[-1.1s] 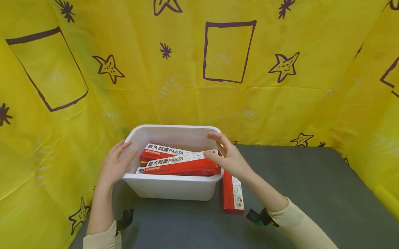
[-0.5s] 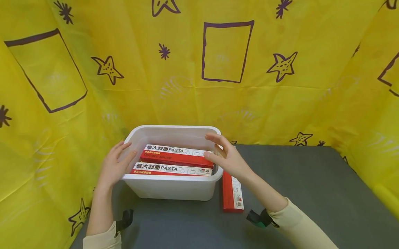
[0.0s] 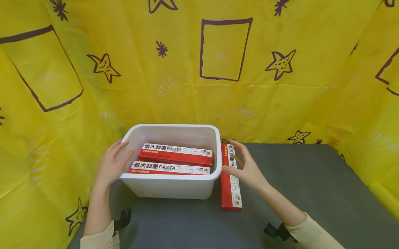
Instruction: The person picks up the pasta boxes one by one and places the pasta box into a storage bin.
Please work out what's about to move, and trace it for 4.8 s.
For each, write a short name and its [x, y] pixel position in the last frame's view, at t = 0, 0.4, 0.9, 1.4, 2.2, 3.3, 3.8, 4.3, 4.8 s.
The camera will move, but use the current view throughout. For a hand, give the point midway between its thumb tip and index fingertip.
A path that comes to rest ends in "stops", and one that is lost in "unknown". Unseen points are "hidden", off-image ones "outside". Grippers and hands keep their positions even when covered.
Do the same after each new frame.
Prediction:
red and white pasta box: [230, 178] [230, 178] [230, 178] [229, 175] [228, 173] [230, 172] [233, 170] [237, 166] [242, 156]
right hand: [225, 154] [231, 164] [232, 177] [229, 185] [228, 191] [227, 188] [234, 185] [241, 180] [250, 170]

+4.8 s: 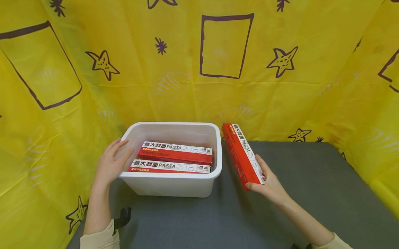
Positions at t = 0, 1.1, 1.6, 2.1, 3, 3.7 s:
red and white pasta box: [243, 156] [229, 143] [216, 144] [202, 155] [186, 151] [173, 159]
right hand: [250, 169] [244, 152] [232, 146] [221, 145] [204, 134] [208, 132]

